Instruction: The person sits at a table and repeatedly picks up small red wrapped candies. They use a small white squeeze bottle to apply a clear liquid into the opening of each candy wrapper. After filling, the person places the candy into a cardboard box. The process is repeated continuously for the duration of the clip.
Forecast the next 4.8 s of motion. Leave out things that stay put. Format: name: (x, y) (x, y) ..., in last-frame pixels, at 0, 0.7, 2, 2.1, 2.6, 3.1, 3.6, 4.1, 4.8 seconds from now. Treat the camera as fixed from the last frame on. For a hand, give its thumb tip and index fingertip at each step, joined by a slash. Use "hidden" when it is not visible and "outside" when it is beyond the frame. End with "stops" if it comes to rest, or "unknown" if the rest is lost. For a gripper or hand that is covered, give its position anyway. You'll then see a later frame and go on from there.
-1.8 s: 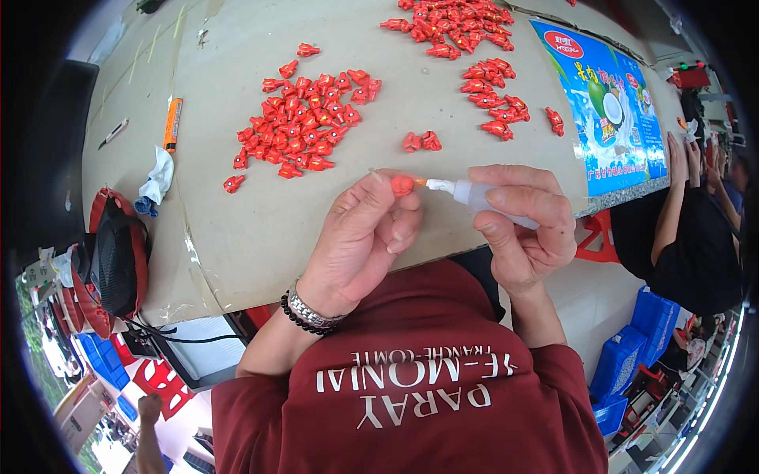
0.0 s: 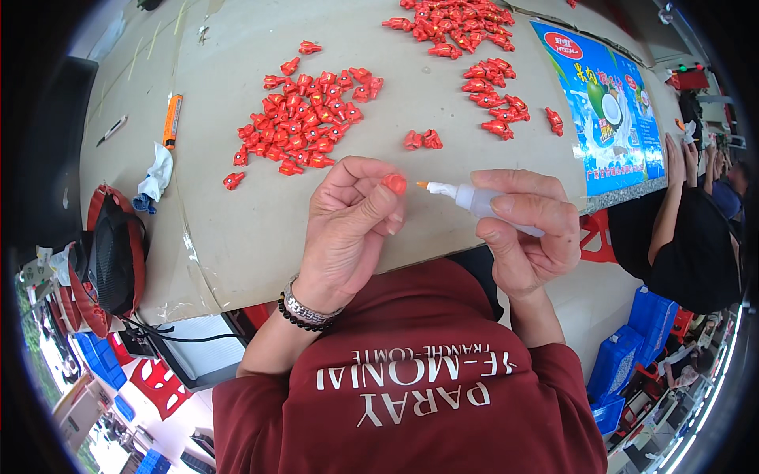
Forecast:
small white squeeze bottle: (490, 203) (528, 155) (466, 196) (465, 199) (471, 196) (468, 198) (443, 205) (442, 209) (466, 202)
red tapered candy-like piece: (395, 184) (372, 176) (389, 190) (390, 191) (394, 200) (402, 209) (390, 216) (390, 219) (407, 212)
small red candy-like piece: (432, 140) (432, 140) (402, 190) (401, 190) (405, 201) (408, 207) (402, 215) (401, 217) (414, 209)
left hand: (386, 185)/(387, 171) (360, 178)/(366, 163) (377, 196)/(383, 183) (379, 198)/(384, 184) (388, 207)/(389, 194) (399, 213)/(396, 206) (390, 218)/(389, 214) (391, 219)/(387, 219) (404, 213)/(401, 209)
right hand: (473, 223)/(506, 200) (505, 165)/(538, 133) (418, 198)/(422, 181) (417, 200)/(423, 184) (413, 210)/(425, 194) (413, 218)/(425, 203) (405, 220)/(417, 212) (404, 224)/(419, 214) (415, 222)/(424, 206)

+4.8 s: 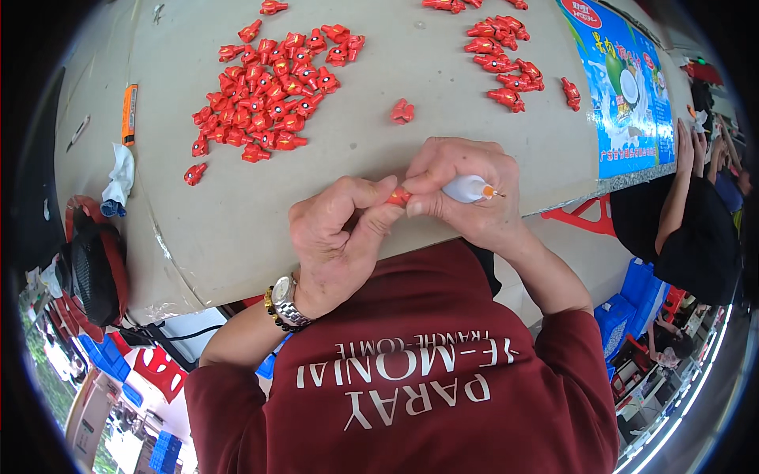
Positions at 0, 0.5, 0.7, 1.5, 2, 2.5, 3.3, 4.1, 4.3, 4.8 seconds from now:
small white squeeze bottle: (467, 188) (474, 174) (475, 179) (472, 201) (590, 150) (597, 144) (661, 140) (682, 65) stops
red tapered candy-like piece: (396, 198) (391, 182) (387, 178) (398, 187) (539, 109) (551, 112) stops
small red candy-like piece: (404, 197) (408, 183) (410, 179) (411, 192) (553, 114) (561, 119) stops
left hand: (393, 198)/(388, 194) (386, 192)/(384, 172) (382, 187)/(381, 167) (389, 195)/(388, 176) (355, 187)/(343, 162) (341, 52)/(339, 33) (322, 110)/(312, 93) (295, 207)/(287, 205) (307, 195)/(298, 193) (313, 185)/(302, 184)
right hand: (405, 211)/(417, 192) (408, 201)/(414, 173) (409, 204)/(413, 166) (407, 201)/(417, 184) (554, 123)/(559, 116) (570, 125)/(576, 110) (650, 118)/(658, 123) (674, 68)/(674, 62) (673, 62)/(673, 59) (671, 62)/(672, 61)

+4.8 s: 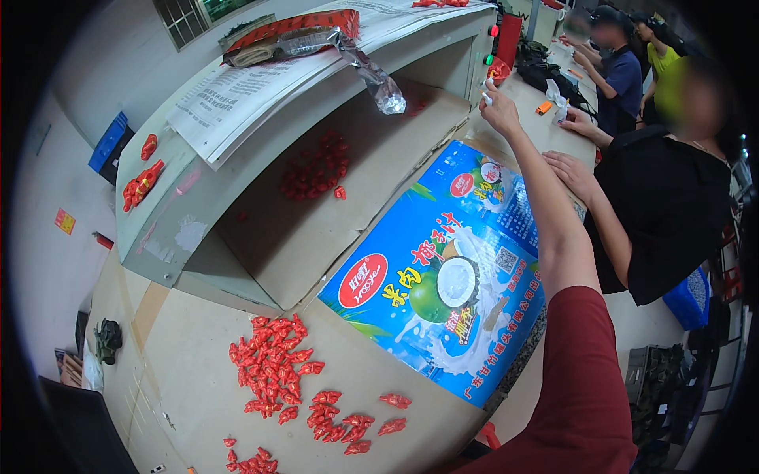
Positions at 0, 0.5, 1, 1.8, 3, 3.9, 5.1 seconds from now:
small white squeeze bottle: (487, 97) (488, 96) (484, 139) outside outside outside hidden
right hand: (485, 107)/(485, 104) (485, 107)/(485, 103) (479, 149)/(476, 135) outside outside outside unknown

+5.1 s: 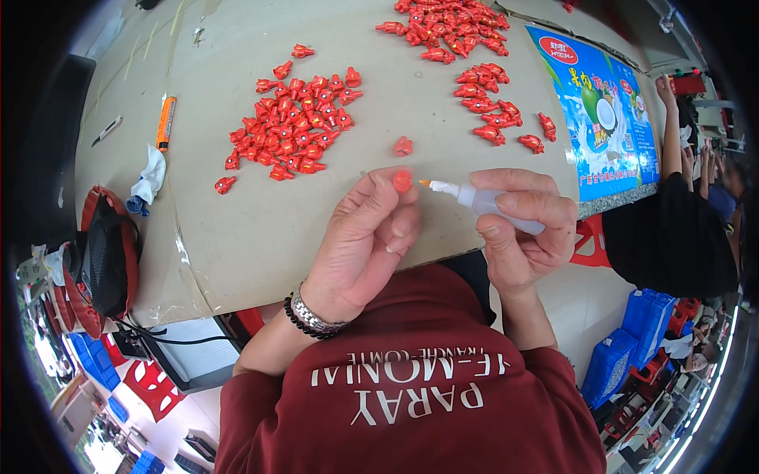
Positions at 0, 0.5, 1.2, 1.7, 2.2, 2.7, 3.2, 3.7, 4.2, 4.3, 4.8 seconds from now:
small white squeeze bottle: hidden (493, 203) (496, 213) (539, 165) (477, 136) (445, 158) (441, 200) (437, 217) (413, 232) (409, 229) (398, 227)
red tapered candy-like piece: (402, 181) (399, 182) (392, 182) (383, 181) (339, 201) (342, 192) (362, 196) (371, 211) (356, 216) (354, 215) (347, 213)
small red candy-like piece: (403, 146) (403, 146) (403, 146) (403, 146) (403, 146) (403, 160) (367, 197) (373, 213) (368, 216) (367, 216) (362, 214)
left hand: (379, 179)/(405, 174) (383, 184)/(397, 174) (380, 186)/(383, 169) (368, 186)/(374, 169) (319, 201)/(342, 188) (324, 195)/(342, 183) (347, 204)/(354, 194) (363, 216)/(366, 210) (351, 216)/(350, 214) (352, 213)/(348, 214) (347, 210)/(341, 218)

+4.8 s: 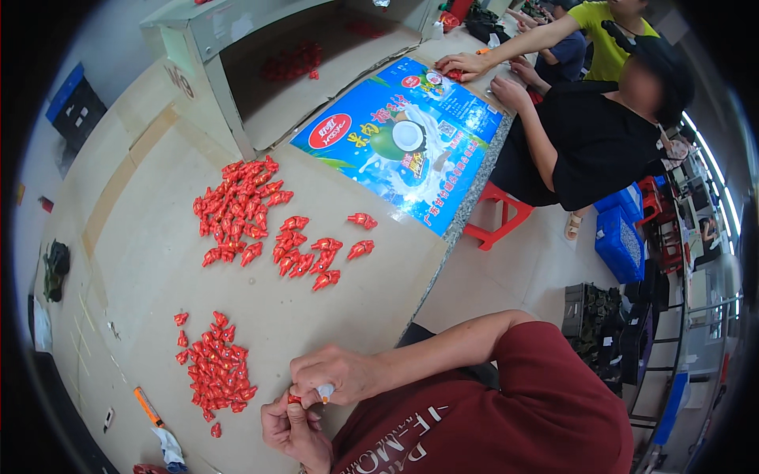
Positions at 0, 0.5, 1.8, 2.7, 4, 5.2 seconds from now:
small white squeeze bottle: (324, 390) (325, 389) (341, 377) (375, 278) (386, 287) (326, 347)
red tapered candy-like piece: (293, 399) (292, 398) (304, 388) (334, 299) (331, 307) (331, 307)
small red candy-like piece: (298, 399) (297, 398) (299, 394) (330, 300) stops
few red tapered candy-like pieces: hidden hidden hidden hidden (194, 356) (306, 398)
left hand: (289, 401)/(292, 405) (287, 399)/(292, 404) (302, 394)/(298, 387) (266, 387)/(240, 376) (172, 331)/(182, 319) (283, 378)/(301, 366)
right hand: (306, 400)/(315, 393) (307, 399)/(314, 392) (310, 397)/(304, 385) (346, 287)/(337, 281) (354, 300)/(342, 294) (316, 372)/(287, 348)

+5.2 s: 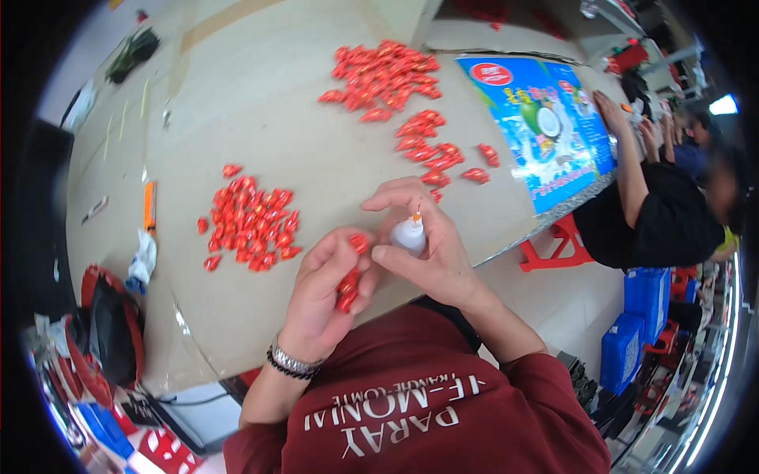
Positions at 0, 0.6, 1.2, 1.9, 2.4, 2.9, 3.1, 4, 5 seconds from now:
small white squeeze bottle: (409, 235) (516, 111) (287, 92) (297, 92) stops
few red tapered candy-like pieces: (351, 275) (302, 284) (316, 286) (308, 298) (305, 300) (305, 300) (305, 300) (286, 293) (293, 293)
handful of small red candy-like pieces: hidden (488, 0) (488, 0) (488, 0) outside (493, 0) (503, 4) (334, 206) (357, 197)
cluster of long red candy-like pieces: (427, 147) (427, 147) (427, 147) (427, 147) (427, 147) (427, 147) (427, 147) (427, 147) (385, 69)
left hand: (344, 240)/(367, 241) (316, 274)/(308, 267) (335, 279)/(324, 269) (329, 292)/(312, 286) (323, 297)/(307, 287) (325, 296)/(312, 287) (324, 294)/(313, 282) (296, 288)/(293, 274) (301, 284)/(298, 274)
right hand: (381, 254)/(373, 211) (497, 118)/(501, 104) (285, 118)/(268, 105) (473, 6)/outside (451, 7)/outside outside outside (332, 236)/(318, 184) (442, 62)/(407, 58)

